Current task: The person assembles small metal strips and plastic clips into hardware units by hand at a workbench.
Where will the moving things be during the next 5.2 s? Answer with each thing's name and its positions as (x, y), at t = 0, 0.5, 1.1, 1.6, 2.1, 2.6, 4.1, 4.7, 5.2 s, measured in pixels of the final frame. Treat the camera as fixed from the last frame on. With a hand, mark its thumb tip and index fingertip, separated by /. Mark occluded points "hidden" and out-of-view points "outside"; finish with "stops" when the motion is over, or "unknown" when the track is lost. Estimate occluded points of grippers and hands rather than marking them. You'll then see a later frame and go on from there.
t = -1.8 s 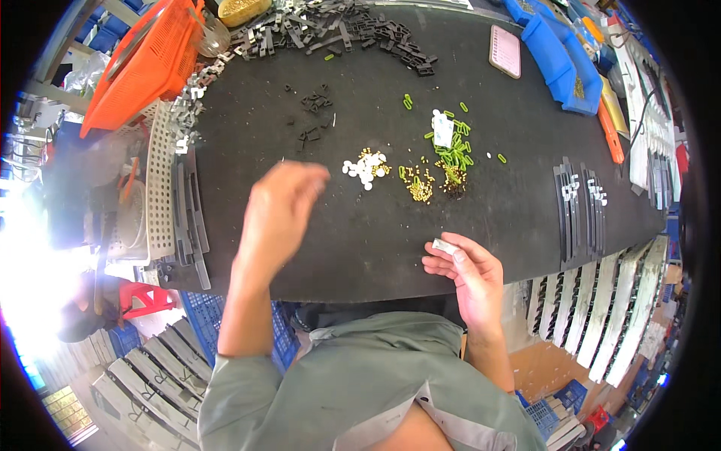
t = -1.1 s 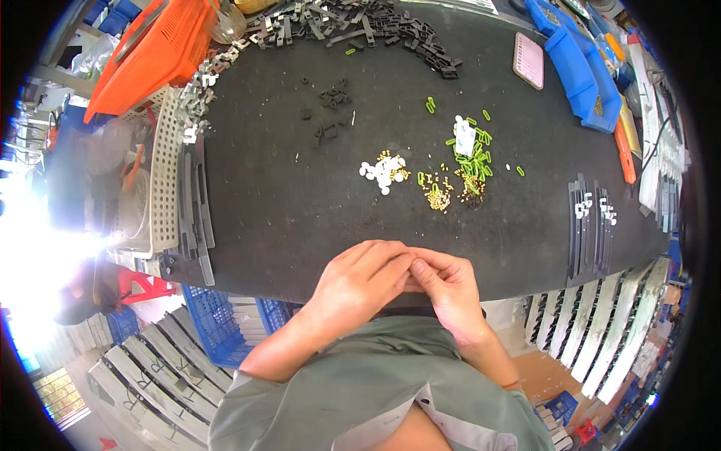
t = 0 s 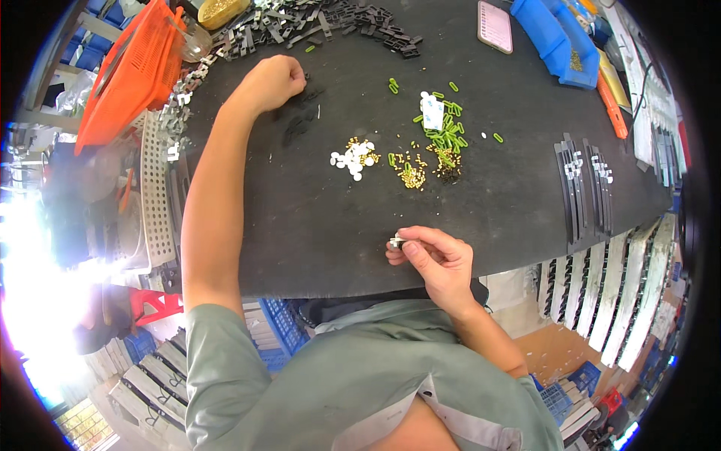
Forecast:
small silver metal bracket: (397, 241) (439, 228) (441, 224) (438, 224) (434, 233) (434, 241) (441, 230) (444, 224) (445, 223)
small black plastic clip: (401, 245) (442, 228) (437, 224) (439, 225) (436, 233) (431, 242) (438, 231) (448, 230) (449, 227)
left hand: (299, 83)/(293, 81) (394, 203)/(396, 193) (421, 227)/(431, 217) (413, 228)/(421, 216) (396, 230)/(399, 220) (420, 239)/(423, 232) (421, 228)/(420, 216) (434, 240)/(433, 231) (437, 232)/(437, 229)
right hand: (408, 248)/(400, 231) (441, 238)/(437, 219) (442, 232)/(433, 213) (443, 234)/(436, 214) (437, 244)/(433, 223) (429, 254)/(428, 231) (440, 242)/(443, 219) (447, 242)/(451, 219) (457, 237)/(457, 218)

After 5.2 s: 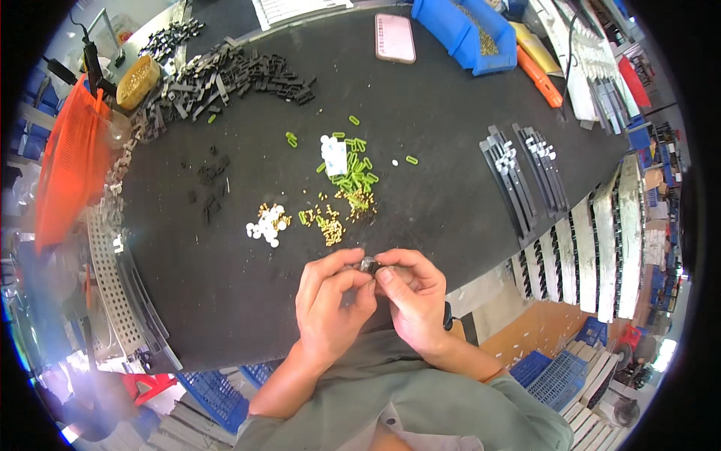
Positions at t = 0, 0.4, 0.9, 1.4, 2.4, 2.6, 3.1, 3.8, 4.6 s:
small silver metal bracket: (370, 265) (377, 258) (382, 266) (381, 268) (400, 257) (397, 255) (390, 251) (389, 253) hidden
small black plastic clip: (374, 268) (378, 266) (384, 275) (378, 274) (405, 263) (404, 258) (397, 254) hidden hidden
left hand: (364, 276)/(360, 275) (367, 280)/(361, 274) (367, 292)/(363, 286) (367, 286)/(362, 277) (329, 247)/(323, 241) (328, 249)/(323, 242) (327, 252)/(321, 248) (368, 264)/(372, 249) unknown
right hand: (386, 276)/(382, 257) (385, 276)/(387, 251) (387, 283)/(391, 256) (387, 279)/(380, 260) (410, 273)/(410, 254) (413, 267)/(408, 250) (412, 254)/(396, 241) (393, 258)/(380, 245) (313, 242)/(310, 236)

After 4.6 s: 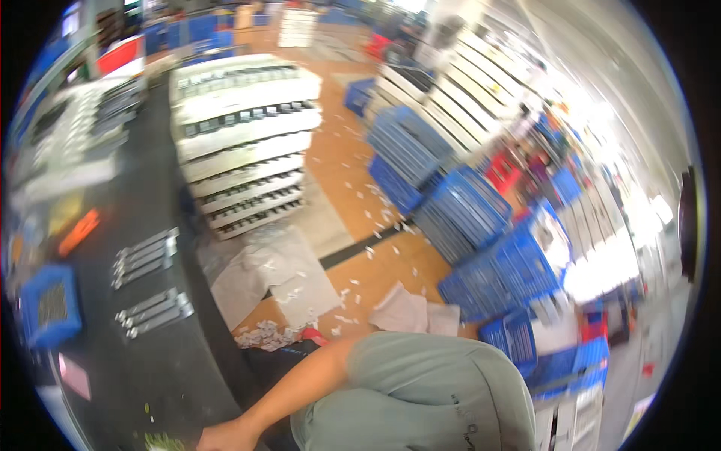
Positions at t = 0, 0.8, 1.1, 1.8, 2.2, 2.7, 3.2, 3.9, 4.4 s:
small silver metal bracket: hidden hidden (228, 445) (228, 435) (230, 438) (236, 439) (243, 439) (213, 412) (209, 408)
small black plastic clip: hidden hidden hidden (227, 434) (228, 437) (235, 439) (243, 439) (213, 413) (209, 408)
short metal strip with hole: hidden hidden outside outside outside (245, 449) (248, 449) (227, 438) (226, 435)
right hand: outside outside (232, 446)/(229, 450) (229, 435)/(223, 438) (231, 439)/(225, 439) (239, 438)/(233, 442) (246, 437)/(240, 445) (216, 414)/(212, 417) (213, 412)/(208, 414)

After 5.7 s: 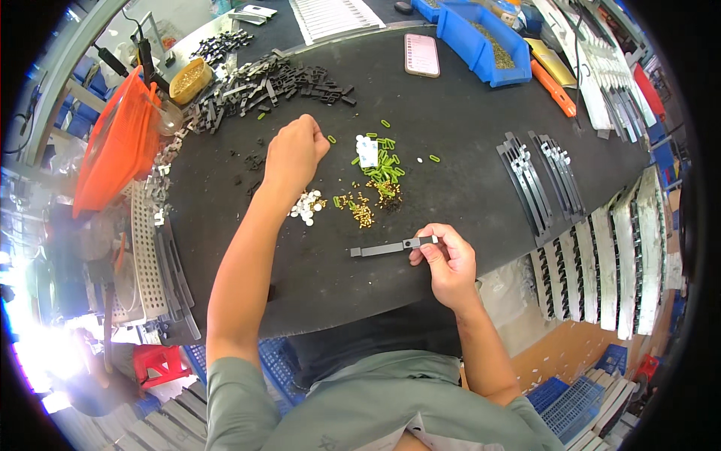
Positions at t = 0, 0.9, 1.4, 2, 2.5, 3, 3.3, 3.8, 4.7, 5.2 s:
small silver metal bracket: (427, 240) (438, 237) (426, 245) (434, 242) (437, 232) (435, 237) (446, 238) (417, 242) (481, 235) (496, 214)
small black plastic clip: (426, 240) (437, 237) (425, 245) (433, 242) (437, 232) (434, 238) (447, 238) (415, 242) (480, 235) (498, 215)
short metal strip with hole: (385, 248) (395, 245) (384, 255) (395, 251) (400, 241) (397, 250) (402, 256) (374, 260) (440, 234) (462, 210)
black plastic end piece: hidden (272, 290) (275, 287) (278, 283) (331, 272) (356, 266) (349, 269) (338, 273) (406, 232) (429, 205)
long grey slotted metal channel: (175, 262) (175, 262) (175, 262) (175, 262) (175, 262) (175, 262) (175, 262) (202, 263) (265, 265) (339, 293)
left hand: (320, 138)/(313, 136) (260, 240)/(262, 229) (276, 311)/(270, 294) (281, 285)/(284, 277) (336, 278)/(328, 257) (366, 275)/(357, 252) (374, 275)/(366, 259) (175, 258)/(169, 266) (258, 306)/(253, 296) (315, 246)/(311, 239)
right hand: (423, 243)/(419, 236) (432, 241)/(428, 232) (423, 246)/(419, 238) (428, 246)/(425, 237) (432, 235)/(430, 227) (430, 241)/(426, 234) (440, 238)/(438, 232) (413, 247)/(408, 239) (475, 234)/(473, 227) (494, 216)/(493, 207)

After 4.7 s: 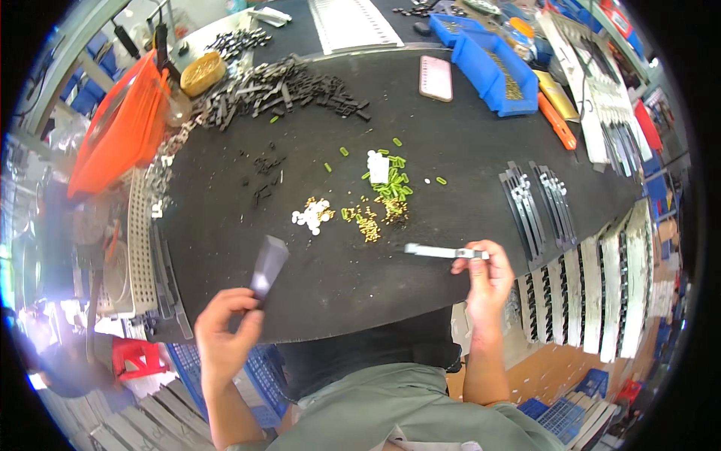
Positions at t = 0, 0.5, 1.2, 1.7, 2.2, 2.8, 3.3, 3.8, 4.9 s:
small silver metal bracket: (479, 255) (493, 236) (491, 234) (492, 230) (489, 230) (495, 243) (482, 266) (457, 276) (429, 295)
small black plastic clip: (478, 255) (494, 236) (492, 234) hidden hidden hidden (482, 266) (457, 276) (429, 295)
short metal strip with hole: (439, 251) (460, 230) (455, 230) (462, 226) (459, 226) (462, 235) (442, 268) (416, 287) (412, 300)
black plastic end piece: (407, 248) (429, 223) (423, 225) (432, 220) (428, 221) (435, 227) (409, 268) hidden hidden
long grey slotted metal channel: (266, 271) (338, 303) (338, 303) (338, 303) (338, 303) (337, 306) (326, 281) (323, 302) (328, 321)
left hand: (257, 312)/(252, 301) (318, 256)/(315, 249) (300, 298)/(302, 285) (335, 319)/(337, 305) (336, 318)/(337, 313) (341, 322)/(343, 310) (320, 293)/(316, 290) (319, 310)/(317, 304) (324, 330)/(321, 323)
right hand: (473, 253)/(471, 247) (491, 237)/(490, 229) (488, 236)/(486, 226) (491, 231)/(490, 222) (488, 232)/(485, 224) (492, 243)/(492, 234) (481, 267)/(477, 258) (450, 280)/(447, 275) (421, 300)/(419, 291)

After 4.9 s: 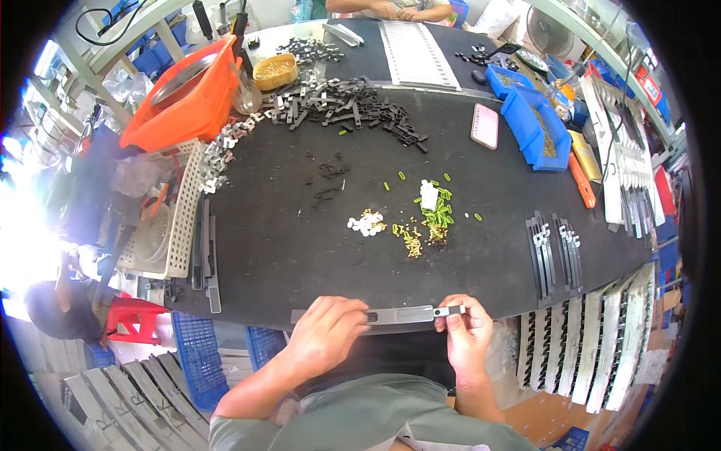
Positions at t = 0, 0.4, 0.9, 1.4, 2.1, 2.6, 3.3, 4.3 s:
long grey slotted metal channel: (366, 317) (401, 312) (400, 322) (388, 303) stops
white and blue adhesive pad: (429, 197) (429, 197) (429, 197) (429, 197) (426, 181) (448, 305) (433, 317) hidden
left hand: (358, 325)/(360, 317) (382, 324)/(416, 307) (395, 330)/(386, 323) (366, 297)/(364, 287) (417, 188)/(411, 179) (422, 310)/(435, 297) (419, 329)/(421, 318) (410, 359)/(420, 341)
right hand: (448, 313)/(447, 306) (447, 316)/(448, 308) (457, 318)/(458, 302) (435, 291)/(428, 282) (458, 320)/(480, 295) (438, 318)/(438, 311) (440, 334)/(437, 315) (423, 351)/(420, 355)

